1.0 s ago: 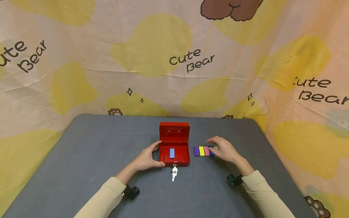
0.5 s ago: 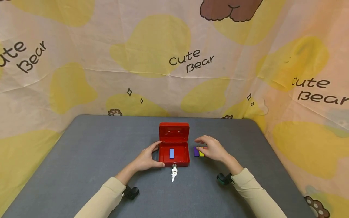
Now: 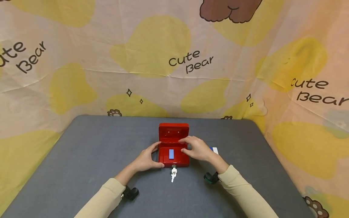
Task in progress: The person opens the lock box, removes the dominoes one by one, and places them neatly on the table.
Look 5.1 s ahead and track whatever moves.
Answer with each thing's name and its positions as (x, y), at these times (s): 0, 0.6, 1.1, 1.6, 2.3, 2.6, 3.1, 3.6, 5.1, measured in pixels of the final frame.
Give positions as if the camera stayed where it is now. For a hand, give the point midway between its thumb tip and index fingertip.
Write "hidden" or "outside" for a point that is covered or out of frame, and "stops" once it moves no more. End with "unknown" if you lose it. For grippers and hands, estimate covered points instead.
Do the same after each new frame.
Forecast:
light blue domino: (171, 154) (171, 154) (171, 154) (171, 154) (172, 154) (171, 154) (175, 150) (188, 146) (221, 151)
right hand: (178, 147) (169, 152) (167, 153) (167, 154) (167, 154) (167, 154) (172, 151) (185, 146) (217, 150)

